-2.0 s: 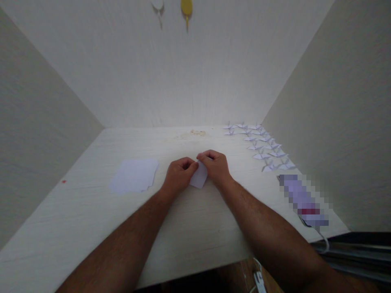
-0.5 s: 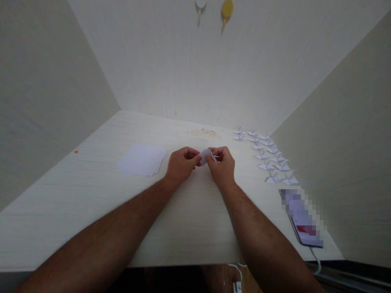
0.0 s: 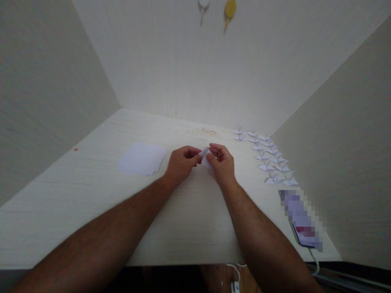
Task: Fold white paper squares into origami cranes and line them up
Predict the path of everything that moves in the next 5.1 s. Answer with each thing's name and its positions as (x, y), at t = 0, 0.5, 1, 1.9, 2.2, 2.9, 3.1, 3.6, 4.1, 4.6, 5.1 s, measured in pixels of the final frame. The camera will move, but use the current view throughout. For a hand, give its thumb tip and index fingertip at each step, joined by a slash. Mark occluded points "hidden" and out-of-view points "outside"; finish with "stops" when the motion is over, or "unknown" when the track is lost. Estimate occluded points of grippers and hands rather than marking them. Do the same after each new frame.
partly folded white origami paper: (206, 158) (207, 158) (196, 169) (199, 161) (196, 164) (201, 165) (201, 165) (202, 165) (202, 165) (200, 165) (201, 161)
left hand: (204, 156)/(201, 154) (204, 157)/(202, 156) (196, 150)/(197, 148) (200, 153)/(198, 152) (197, 152)/(197, 151) (200, 157)/(200, 157) (201, 159)/(200, 158) (200, 159)/(200, 158) (200, 159)/(200, 159) (200, 155)/(198, 159) (199, 152)/(198, 156)
right hand: (207, 154)/(210, 147) (210, 152)/(208, 147) (199, 168)/(192, 164) (204, 158)/(207, 161) (202, 163)/(205, 165) (204, 158)/(207, 160) (204, 158)/(207, 161) (205, 158)/(207, 161) (205, 158)/(207, 161) (204, 157)/(207, 162) (203, 155)/(208, 158)

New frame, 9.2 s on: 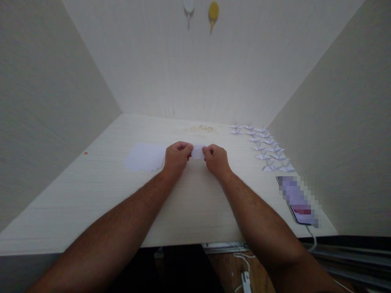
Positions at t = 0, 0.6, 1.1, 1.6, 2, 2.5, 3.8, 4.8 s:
left hand: (193, 146)/(192, 150) (197, 148)/(195, 153) (194, 147)/(193, 150) (189, 144)/(188, 148) (190, 141)/(192, 147) (193, 145)/(197, 149) (193, 150)/(195, 148) (196, 155)/(196, 158)
right hand: (204, 146)/(205, 157) (207, 146)/(209, 154) (204, 146)/(205, 149) (201, 150)/(203, 154) (202, 149)/(206, 155) (201, 151)/(206, 157) (193, 159)/(196, 151) (205, 155)/(203, 158)

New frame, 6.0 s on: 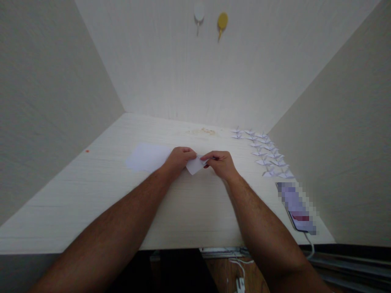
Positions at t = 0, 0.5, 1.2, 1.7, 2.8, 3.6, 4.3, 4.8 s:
left hand: (198, 156)/(196, 158) (200, 157)/(199, 159) (201, 159)/(199, 161) (200, 160)/(199, 161) (199, 159)/(198, 161) (204, 161)/(200, 164) (203, 160)/(200, 162) (198, 156)/(197, 158)

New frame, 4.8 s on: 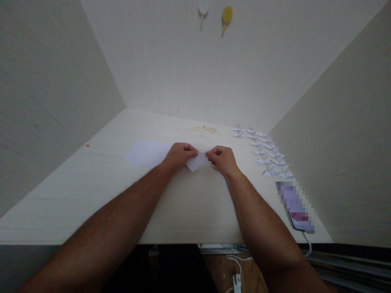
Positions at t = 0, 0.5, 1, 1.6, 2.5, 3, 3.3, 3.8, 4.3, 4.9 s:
partly folded white origami paper: (197, 161) (198, 159) (200, 156) (206, 150) (205, 157) (202, 160) stops
left hand: (198, 153)/(197, 155) (201, 153)/(199, 154) (201, 153)/(202, 145) (203, 152)/(201, 153) (198, 156)/(199, 158) stops
right hand: (205, 152)/(208, 157) (206, 152)/(209, 156) (208, 150)/(212, 155) (214, 144)/(207, 151) (206, 155)/(204, 157) (207, 156)/(205, 155) (208, 156)/(205, 155) (209, 157)/(206, 157) (204, 157)/(204, 156) (205, 155)/(208, 157)

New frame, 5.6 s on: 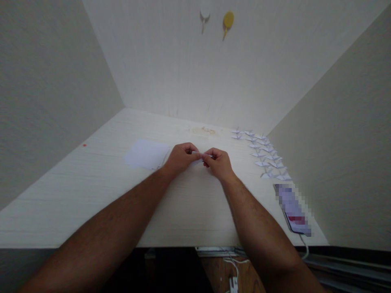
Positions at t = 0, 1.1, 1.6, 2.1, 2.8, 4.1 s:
left hand: (202, 155)/(198, 155) (199, 154)/(197, 154) (198, 153)/(196, 153) (201, 156)/(202, 150) stops
right hand: (201, 156)/(204, 159) (200, 154)/(206, 163) (202, 152)/(208, 161) (208, 152)/(212, 159) (207, 149)/(210, 155) (205, 158)/(205, 157)

